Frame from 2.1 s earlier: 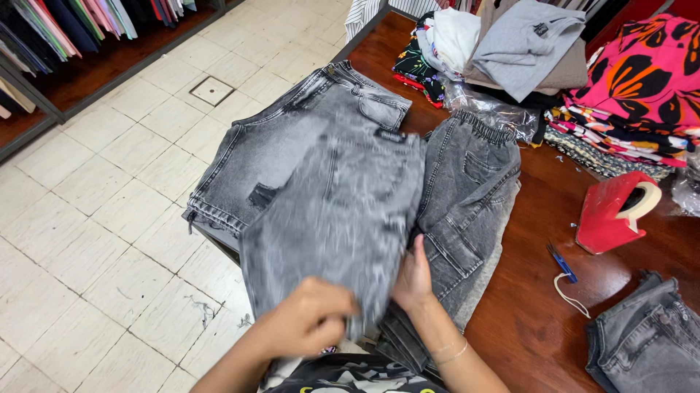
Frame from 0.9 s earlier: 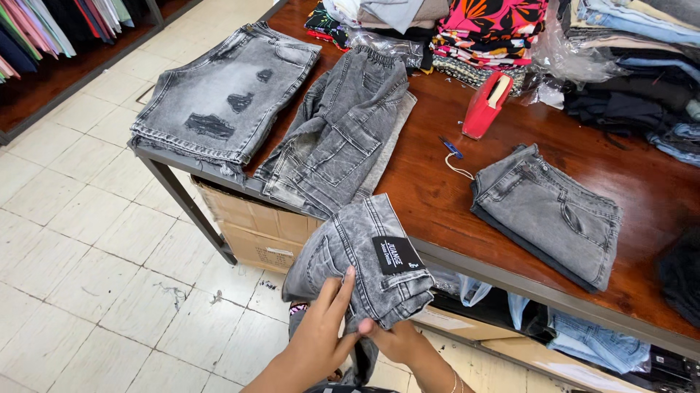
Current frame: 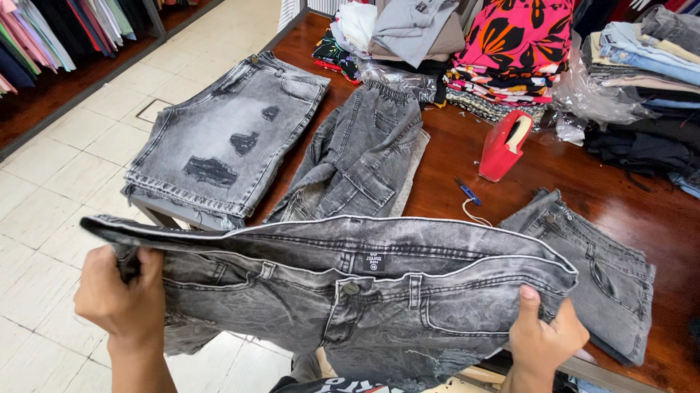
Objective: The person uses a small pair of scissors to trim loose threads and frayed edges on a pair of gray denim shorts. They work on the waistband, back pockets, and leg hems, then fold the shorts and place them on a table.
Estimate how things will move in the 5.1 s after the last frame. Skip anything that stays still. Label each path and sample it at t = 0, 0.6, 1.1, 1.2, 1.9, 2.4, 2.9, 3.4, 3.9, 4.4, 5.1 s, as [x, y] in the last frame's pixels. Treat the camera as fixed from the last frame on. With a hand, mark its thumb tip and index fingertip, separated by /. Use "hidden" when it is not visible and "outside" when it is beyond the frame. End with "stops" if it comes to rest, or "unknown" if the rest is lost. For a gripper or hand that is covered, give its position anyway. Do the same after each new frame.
gray acid-wash denim shorts: [334, 300] [319, 219] [322, 232] [322, 232] [318, 228] [316, 221] [313, 209] [324, 198] [334, 196] [324, 209] [325, 210]
small blue thread scissors: [468, 192] [468, 192] [468, 192] [468, 192] [458, 190] [458, 193] [401, 181] [322, 204] [333, 208] [336, 199] [339, 200]
left hand: [134, 240]/[124, 252] [226, 145]/[224, 127] [245, 160]/[240, 155] [244, 161]/[239, 156] [276, 168]/[283, 160] [289, 171]/[290, 172] [307, 193]/[308, 189] [306, 197]/[314, 191] [313, 207]/[319, 207] [321, 199]/[329, 196] [324, 199]/[335, 204]
right hand: [527, 292]/[537, 302] [429, 185]/[436, 190] [413, 205]/[422, 203] [422, 205]/[429, 205] [458, 204]/[467, 192] [452, 203]/[469, 198] [392, 194]/[389, 195] [317, 209]/[318, 215] [324, 210]/[324, 212] [340, 210]/[331, 216] [330, 205]/[330, 199]

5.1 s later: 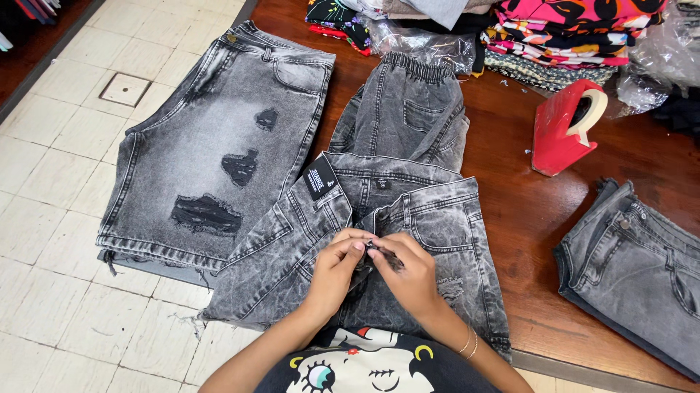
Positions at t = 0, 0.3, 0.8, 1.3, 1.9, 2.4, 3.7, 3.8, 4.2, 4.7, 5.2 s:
gray acid-wash denim shorts: [366, 262] [366, 262] [367, 261] [369, 265] [369, 266] [369, 269] [355, 253] [354, 254] [347, 250] [361, 256] [356, 254]
small blue thread scissors: [388, 257] [384, 252] [393, 252] [404, 244] [397, 252] [378, 253] [447, 249] [414, 258] [432, 279] [453, 304] [513, 334]
left hand: [364, 247]/[379, 252] [371, 258]/[379, 255] [371, 255]/[379, 252] [368, 253]/[378, 251] [365, 247]/[373, 247] [368, 253]/[376, 252] [356, 178]/[352, 181] [340, 189]/[337, 192] [193, 349]/[217, 337] [366, 243]/[367, 241] [401, 225]/[404, 227]
right hand: [372, 255]/[372, 248] [374, 251]/[378, 251] [382, 250]/[378, 248] [391, 246]/[384, 250] [392, 260]/[381, 239] [375, 256]/[374, 262] [428, 248]/[418, 253] [397, 260]/[393, 259] [384, 271]/[376, 268] [449, 316]/[467, 325] [485, 334]/[487, 340]

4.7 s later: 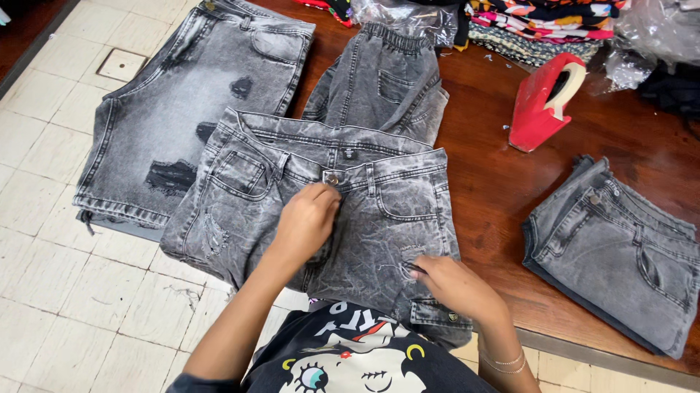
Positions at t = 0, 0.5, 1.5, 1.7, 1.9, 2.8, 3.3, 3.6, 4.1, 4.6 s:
gray acid-wash denim shorts: [334, 224] [329, 222] [320, 221] [322, 220] [320, 219] [321, 217] [316, 217] [319, 219] [328, 228] [326, 230]
small blue thread scissors: [416, 267] [466, 295] [406, 234] [410, 244] [413, 246] [469, 244] [438, 273] [416, 281] [418, 286] [397, 284]
left hand: [333, 208]/[334, 206] [369, 192]/[372, 193] [394, 234]/[397, 234] [400, 238]/[402, 238] [402, 243]/[404, 244] [368, 192]/[370, 189] [393, 273]/[386, 273] [398, 271]/[389, 273] [259, 341]/[254, 340] [201, 270]/[198, 269]
right hand: [412, 280]/[429, 288] [443, 296]/[445, 301] [409, 245]/[400, 229] [402, 248]/[399, 237] [403, 248]/[401, 253] [452, 244]/[461, 250] [431, 278]/[429, 264] [408, 289]/[409, 276] [405, 291]/[405, 280] [388, 289]/[388, 294]

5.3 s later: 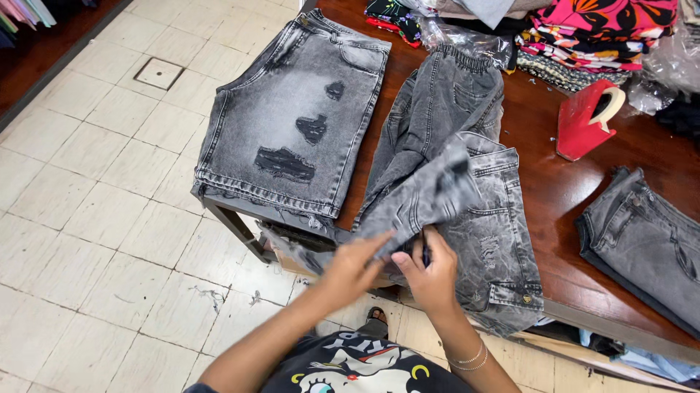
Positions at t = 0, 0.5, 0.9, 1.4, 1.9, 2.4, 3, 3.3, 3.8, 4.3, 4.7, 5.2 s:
gray acid-wash denim shorts: [437, 229] [329, 280] [318, 329] [353, 286] [384, 252] [431, 267] [406, 228] [409, 231] [423, 219] [449, 231] [459, 238] [453, 237]
small blue thread scissors: [424, 251] [455, 267] [481, 280] [525, 303] [589, 314] [660, 330] [537, 220] [509, 207] [474, 202] [439, 216] [463, 226] [457, 231]
left hand: [384, 258]/[391, 231] [291, 233]/[318, 213] [297, 288]/[326, 264] [262, 249]/[274, 241] [235, 236]/[221, 202] [278, 222]/[274, 209] [343, 150]/[341, 140] [340, 134]/[342, 128] [338, 132]/[342, 134] [418, 207]/[432, 198] [432, 220]/[424, 217] [438, 212]/[440, 209]
right hand: [399, 252]/[412, 251] [294, 392]/[284, 387] [370, 389]/[379, 349] [468, 312]/[474, 279] [552, 311]/[561, 281] [606, 322]/[649, 281] [521, 214]/[525, 212] [496, 210]/[497, 206] [457, 201]/[453, 199] [427, 209]/[422, 207] [445, 217]/[441, 220] [438, 223]/[448, 221]

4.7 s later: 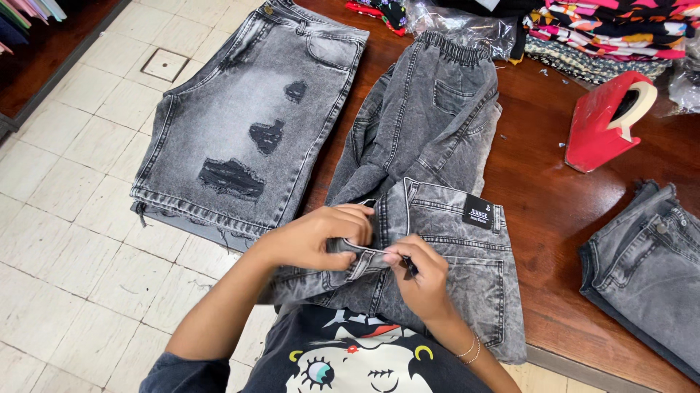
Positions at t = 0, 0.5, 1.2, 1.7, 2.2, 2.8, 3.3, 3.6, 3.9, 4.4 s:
gray acid-wash denim shorts: [416, 273] [419, 267] [411, 263] [413, 262] [409, 262] [405, 264] [402, 264] [377, 249] stops
small blue thread scissors: [408, 266] [406, 269] [403, 243] [399, 242] [401, 247] [419, 256] [434, 256] [432, 247] [458, 241] [410, 215]
left hand: [362, 264]/[353, 260] [387, 243]/[391, 240] [384, 242]/[390, 245] [397, 244]/[399, 244] [396, 246]/[398, 248] [388, 252]/[395, 248] [346, 257]/[359, 256] [253, 158]/[261, 153] [274, 200]/[257, 191] [393, 200]/[398, 194]
right hand: [386, 255]/[384, 258] [384, 258]/[396, 256] [393, 237]/[390, 244] [400, 251]/[392, 261] [406, 252]/[402, 269] [408, 246]/[405, 248] [424, 245]/[417, 257] [422, 243]/[420, 250] [443, 240]/[440, 235] [393, 218]/[398, 217]

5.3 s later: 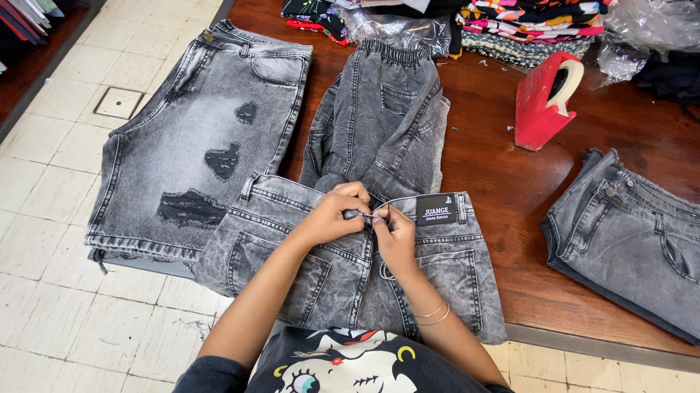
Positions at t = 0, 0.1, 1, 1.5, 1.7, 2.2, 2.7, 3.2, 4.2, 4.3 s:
gray acid-wash denim shorts: [355, 260] [356, 260] [358, 261] [358, 262] [357, 261] [357, 261] [356, 261] [355, 260] [340, 257] [340, 255]
small blue thread scissors: [389, 222] [391, 218] [384, 224] [385, 224] [385, 223] [383, 225] [392, 220] [405, 229] [483, 206] [488, 204]
left hand: [368, 224]/[369, 223] [370, 221]/[373, 223] [376, 225]/[379, 223] [376, 225]/[380, 223] [376, 225]/[379, 223] [374, 225]/[378, 224] [373, 224]/[376, 220] [352, 193]/[355, 199] [372, 214]/[369, 196] [367, 208]/[365, 197]
right hand: [377, 220]/[373, 224] [376, 220]/[374, 220] [379, 226]/[386, 244] [380, 227]/[385, 245] [380, 226]/[385, 245] [379, 228]/[384, 247] [390, 229]/[392, 252] [396, 230]/[393, 239] [460, 212]/[459, 213] [472, 212]/[468, 213]

